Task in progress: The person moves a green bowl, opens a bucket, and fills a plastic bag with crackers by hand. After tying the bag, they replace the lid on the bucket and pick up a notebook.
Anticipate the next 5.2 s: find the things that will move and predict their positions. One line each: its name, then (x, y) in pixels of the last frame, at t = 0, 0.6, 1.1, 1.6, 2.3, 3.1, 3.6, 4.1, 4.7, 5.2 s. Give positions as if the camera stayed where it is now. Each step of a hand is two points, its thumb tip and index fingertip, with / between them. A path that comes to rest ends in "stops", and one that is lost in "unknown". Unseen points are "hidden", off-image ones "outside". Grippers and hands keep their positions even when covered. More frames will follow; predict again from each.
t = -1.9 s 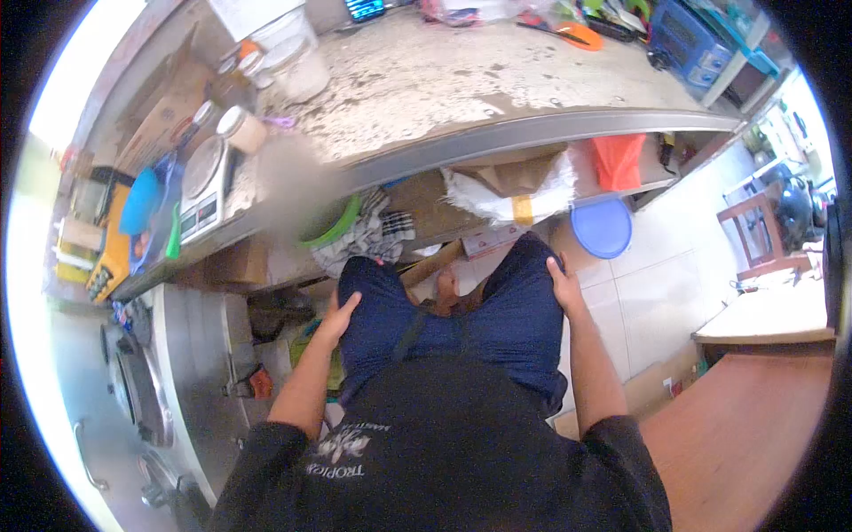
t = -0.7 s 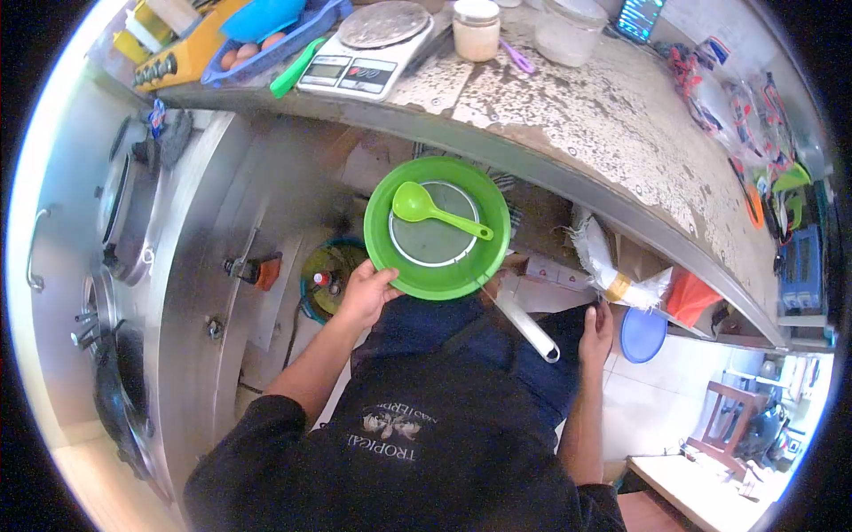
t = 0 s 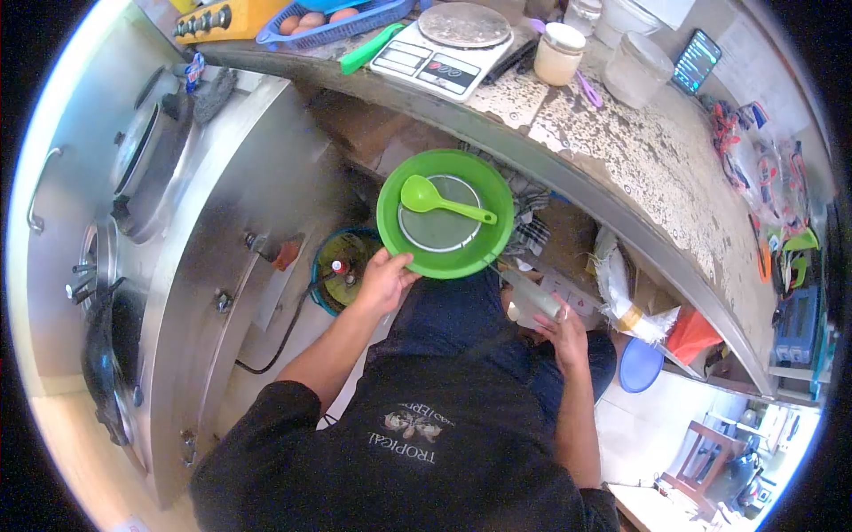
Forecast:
green bowl with strainer and scoop: (445, 214) (389, 126) (381, 223) (219, 144) (200, 101) (210, 106) stops
round blue lid: (640, 363) (640, 363) (640, 363) (640, 363) (640, 363) (640, 363) (643, 364) (618, 372) (605, 462) (636, 438)
plastic bucket of crackers: (626, 364) (626, 364) (626, 364) (626, 364) (626, 364) (626, 364) (621, 359) (595, 361) (591, 467) (652, 401)
left hand: (408, 252)/(409, 240) (376, 143)/(375, 138) (340, 260)/(341, 252) (192, 215)/(197, 205) (170, 146)/(179, 142) (423, 247)/(419, 228) (656, 251)/(686, 210) (681, 282)/(717, 235) (677, 322)/(708, 292) (612, 405)/(645, 346)
right hand: (563, 301)/(552, 293) (591, 358)/(601, 352) (589, 352)/(600, 347) (593, 353)/(603, 348) (592, 353)/(602, 346) (637, 392)/(627, 392) (629, 379)/(624, 377) (594, 386)/(591, 392) (627, 483)/(634, 485) (681, 478)/(698, 458)

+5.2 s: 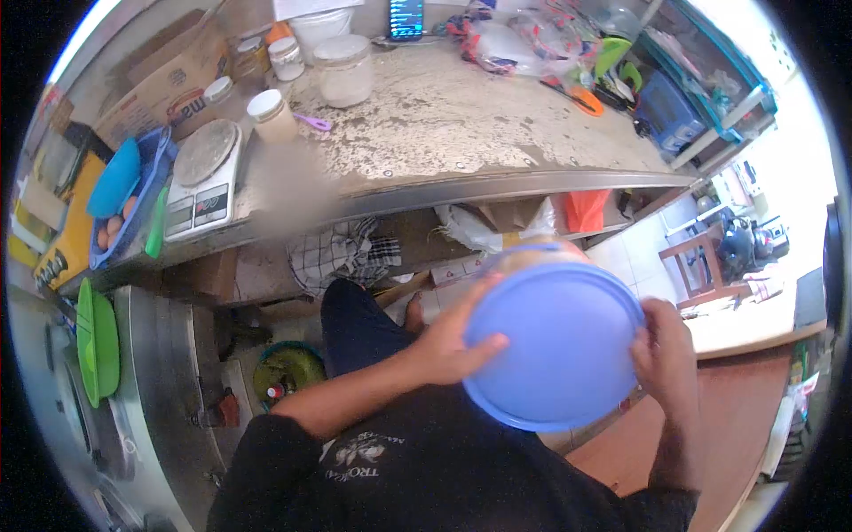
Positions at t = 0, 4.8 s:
round blue lid: (554, 346) (499, 113)

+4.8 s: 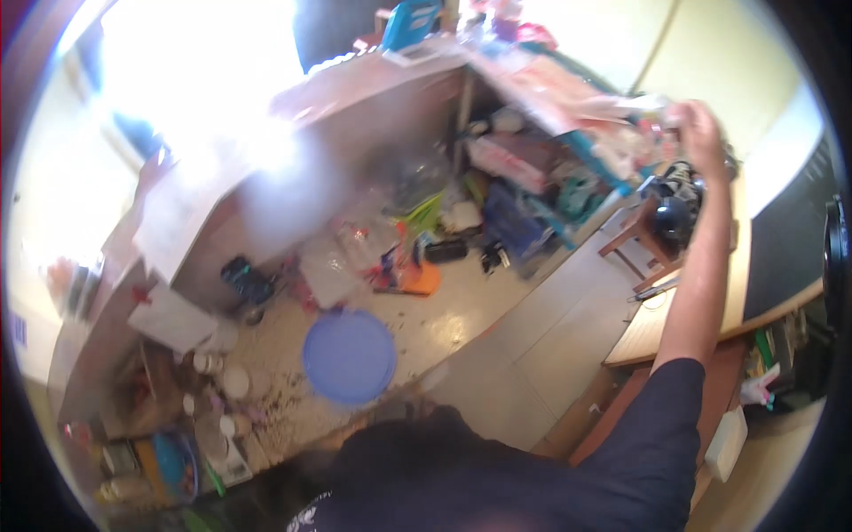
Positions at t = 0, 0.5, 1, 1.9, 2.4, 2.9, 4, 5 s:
plastic bucket of crackers: hidden (343, 435) (343, 435) (347, 445) (356, 448) (367, 457) (361, 455) (359, 477)
white stack of plastic bags: (646, 106) (444, 304) (437, 295) (422, 285) (422, 291) (419, 294) (422, 311) (411, 334)
right hand: (677, 104)/(675, 104) (458, 307)/(457, 305) (447, 322)/(443, 320) (428, 327)/(429, 321) (431, 329)/(432, 323) (421, 335)/(423, 327) (428, 342)/(430, 337) (411, 358)/(416, 350)

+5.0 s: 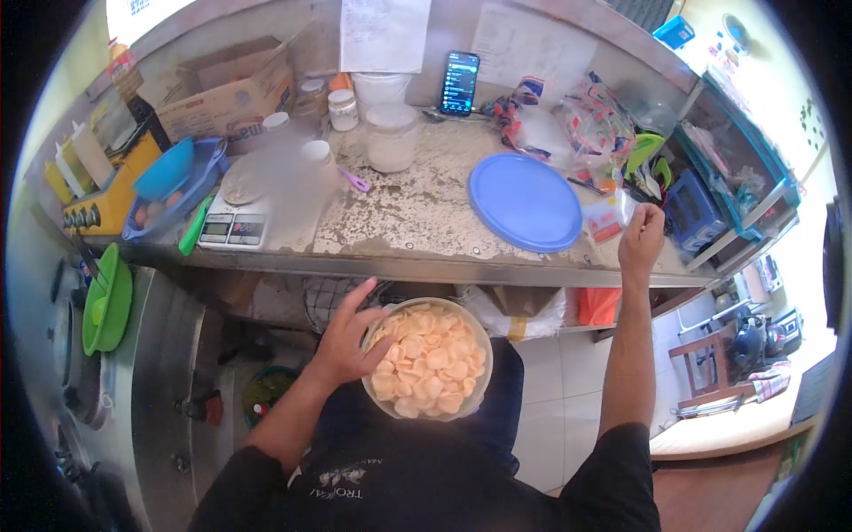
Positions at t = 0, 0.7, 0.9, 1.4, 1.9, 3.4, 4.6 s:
white stack of plastic bags: (607, 217) (467, 221) (438, 194) (414, 187) stops
small clear plastic bag: hidden hidden (497, 218) (493, 194) (475, 190) (458, 393) (434, 390)
left hand: (389, 331)/(381, 303) (466, 218)/(470, 200) (459, 214)/(469, 198) (447, 195)/(445, 175) (441, 180)/(442, 185) (446, 408)/(461, 369) (435, 417)/(425, 401)
right hand: (637, 203)/(638, 204) (476, 217)/(479, 207) (531, 203)/(532, 200) (536, 181)/(531, 181) (532, 205)/(527, 204) (466, 372)/(466, 337) (423, 415)/(419, 364)

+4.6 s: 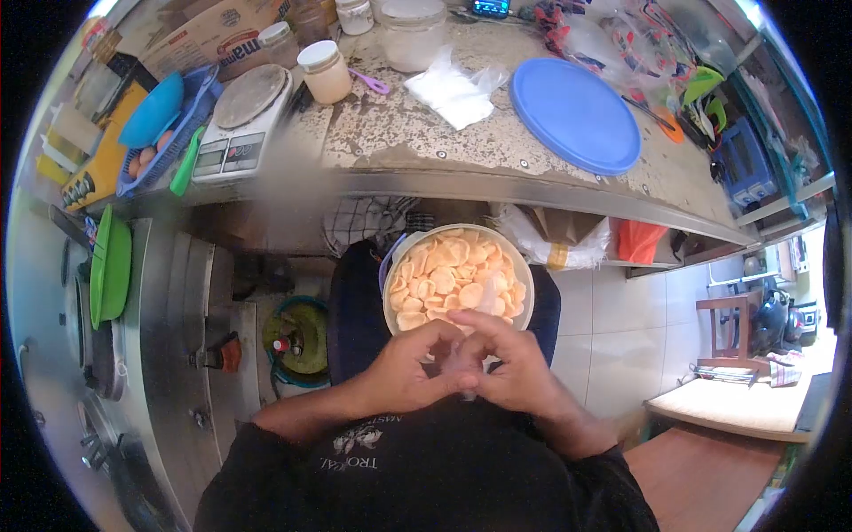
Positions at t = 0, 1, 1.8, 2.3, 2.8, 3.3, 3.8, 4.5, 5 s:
small clear plastic bag: (471, 339) (426, 335) (453, 311) (441, 341) (426, 319) (453, 303) (436, 308) (427, 304) (445, 299)
left hand: (470, 373)/(459, 352) (394, 337)/(378, 326) (444, 303)/(433, 264) (426, 342)/(425, 317) (404, 311)/(395, 311) (449, 295)/(448, 290) (437, 329)/(429, 316) (410, 305)/(403, 301) (431, 290)/(426, 264)
right hand: (456, 370)/(455, 307) (462, 269)/(460, 255) (475, 298)/(484, 288) (472, 333)/(467, 317) (484, 308)/(478, 293) (469, 300)/(471, 278) (449, 347)/(440, 323) (491, 298)/(484, 284) (501, 293)/(506, 275)

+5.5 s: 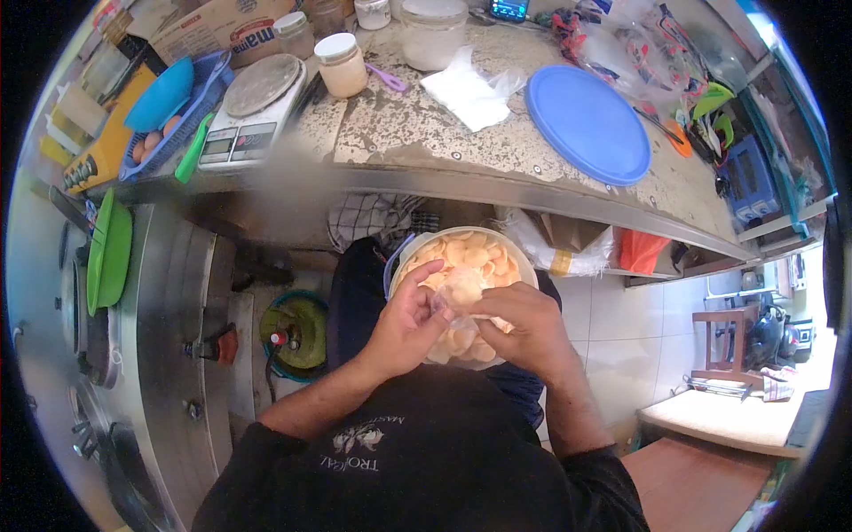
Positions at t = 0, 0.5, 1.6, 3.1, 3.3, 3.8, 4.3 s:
small clear plastic bag: (455, 313) (446, 318) (425, 330) (442, 315) (435, 321) (439, 321) (444, 317)
left hand: (451, 310)/(439, 261) (446, 324)/(437, 270) (409, 325)/(406, 313) (420, 310)/(424, 271) (410, 313)/(417, 276) (420, 313)/(423, 272) (424, 318)/(425, 273)
right hand: (488, 314)/(482, 300) (462, 320)/(457, 302) (481, 279)/(473, 265) (511, 319)/(509, 277) (468, 327)/(463, 293) (477, 313)/(473, 304) (469, 324)/(468, 302)

